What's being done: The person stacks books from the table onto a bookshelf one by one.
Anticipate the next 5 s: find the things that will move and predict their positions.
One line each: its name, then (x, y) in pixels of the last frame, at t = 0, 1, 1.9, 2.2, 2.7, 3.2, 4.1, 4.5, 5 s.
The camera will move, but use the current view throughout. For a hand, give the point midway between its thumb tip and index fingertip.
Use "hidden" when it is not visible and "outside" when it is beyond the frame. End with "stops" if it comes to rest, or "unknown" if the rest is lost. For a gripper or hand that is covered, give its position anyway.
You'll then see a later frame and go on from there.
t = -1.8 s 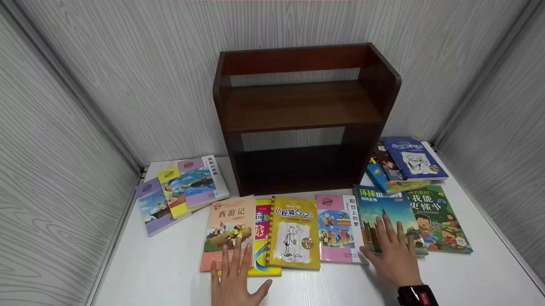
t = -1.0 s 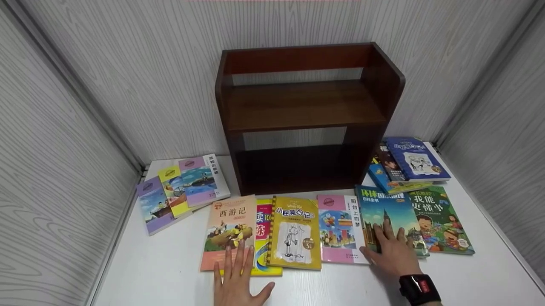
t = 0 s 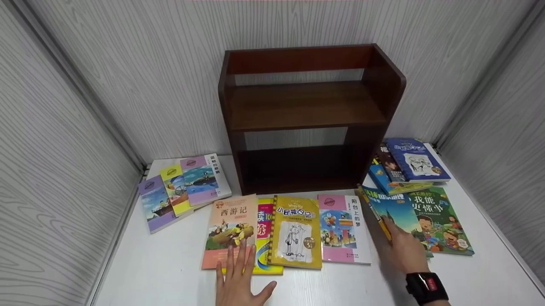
teal geography book with Big Ben cover: (396, 221) (347, 220) (313, 254) (308, 254) (302, 240) (306, 236) (312, 226) (317, 212) (318, 178)
left hand: (262, 259) (270, 250) (267, 228) (267, 234) (257, 228) (258, 234) (268, 224) (275, 216) (273, 188)
right hand: (382, 226) (362, 234) (319, 273) (314, 282) (326, 260) (350, 236) (348, 236) (356, 221) (360, 192)

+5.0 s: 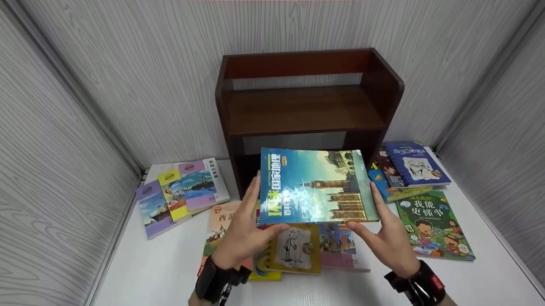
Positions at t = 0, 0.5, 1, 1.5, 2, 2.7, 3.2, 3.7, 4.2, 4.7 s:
teal geography book with Big Ben cover: (316, 184) (319, 151) (317, 136) (313, 126) (308, 117) (305, 108) stops
left hand: (270, 194) (273, 159) (278, 143) (278, 136) (274, 127) (270, 119) (269, 119) (269, 119) (266, 125) (265, 152)
right hand: (358, 197) (359, 162) (353, 139) (347, 132) (338, 123) (336, 112) (337, 112) (338, 112) (345, 115) (352, 134)

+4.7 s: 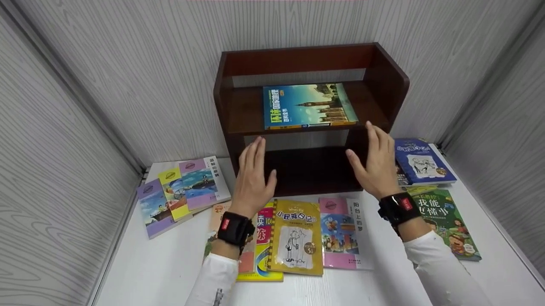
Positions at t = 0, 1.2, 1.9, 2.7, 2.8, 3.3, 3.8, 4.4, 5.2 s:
blue Diary of a Wimpy Kid book: (422, 161) (421, 161) (418, 171) (415, 184) (417, 186) (419, 186) (422, 191) (412, 191) (338, 229)
left hand: (265, 150) (268, 237) (268, 241) (267, 241) (267, 241) (266, 242) (266, 243) (267, 243) (274, 237)
right hand: (355, 132) (406, 177) (401, 193) (404, 196) (404, 194) (411, 194) (430, 200) (427, 211) (353, 243)

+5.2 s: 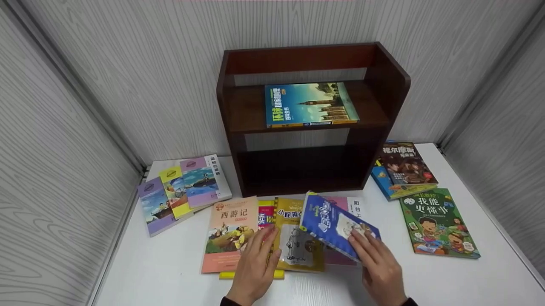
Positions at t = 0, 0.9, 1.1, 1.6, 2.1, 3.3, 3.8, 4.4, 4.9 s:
blue Diary of a Wimpy Kid book: (340, 227) (311, 247) (309, 245) (308, 240) (311, 235) (314, 200) (310, 191) (306, 186) (304, 179)
left hand: (276, 234) (270, 233) (272, 234) (269, 232) (269, 232) (289, 206) (285, 196) (282, 194) (279, 186)
right hand: (354, 240) (317, 263) (317, 262) (334, 238) (349, 227) (337, 203) (330, 192) (324, 187) (325, 187)

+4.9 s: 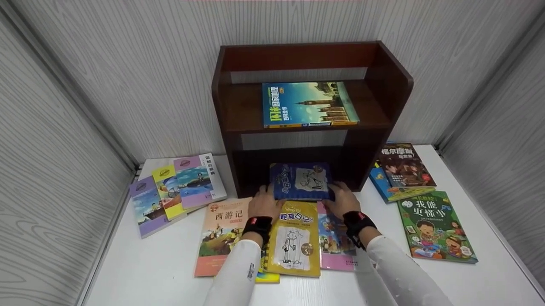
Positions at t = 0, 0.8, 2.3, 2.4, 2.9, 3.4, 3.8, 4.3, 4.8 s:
brown Sherlock Holmes book: (404, 165) (404, 165) (404, 165) (404, 165) (404, 165) (404, 165) (404, 165) (400, 177) (396, 187)
left hand: (275, 186) (271, 183) (272, 182) (273, 183) (275, 189) (285, 216) (293, 233) stops
right hand: (322, 188) (322, 182) (324, 181) (326, 181) (339, 191) (383, 188) (383, 185) (383, 191) (386, 195)

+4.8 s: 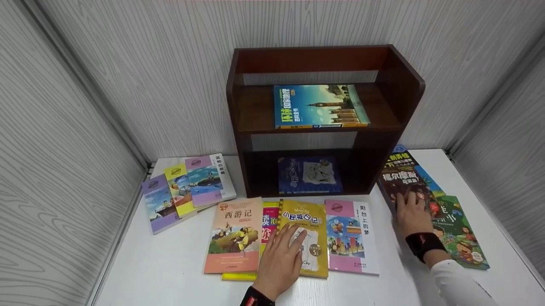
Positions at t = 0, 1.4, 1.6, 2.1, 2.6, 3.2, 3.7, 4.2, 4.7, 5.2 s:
brown Sherlock Holmes book: (405, 190) (416, 203) (406, 206) (358, 222) (332, 236) (320, 240) (317, 232) (316, 230) (323, 230) (329, 215)
left hand: (301, 237) (293, 234) (291, 232) (294, 226) (285, 218) (285, 220) (274, 217) (271, 220) (278, 219) (286, 211)
right hand: (396, 198) (429, 222) (420, 226) (378, 239) (349, 254) (333, 263) (359, 229) (355, 228) (357, 230) (362, 218)

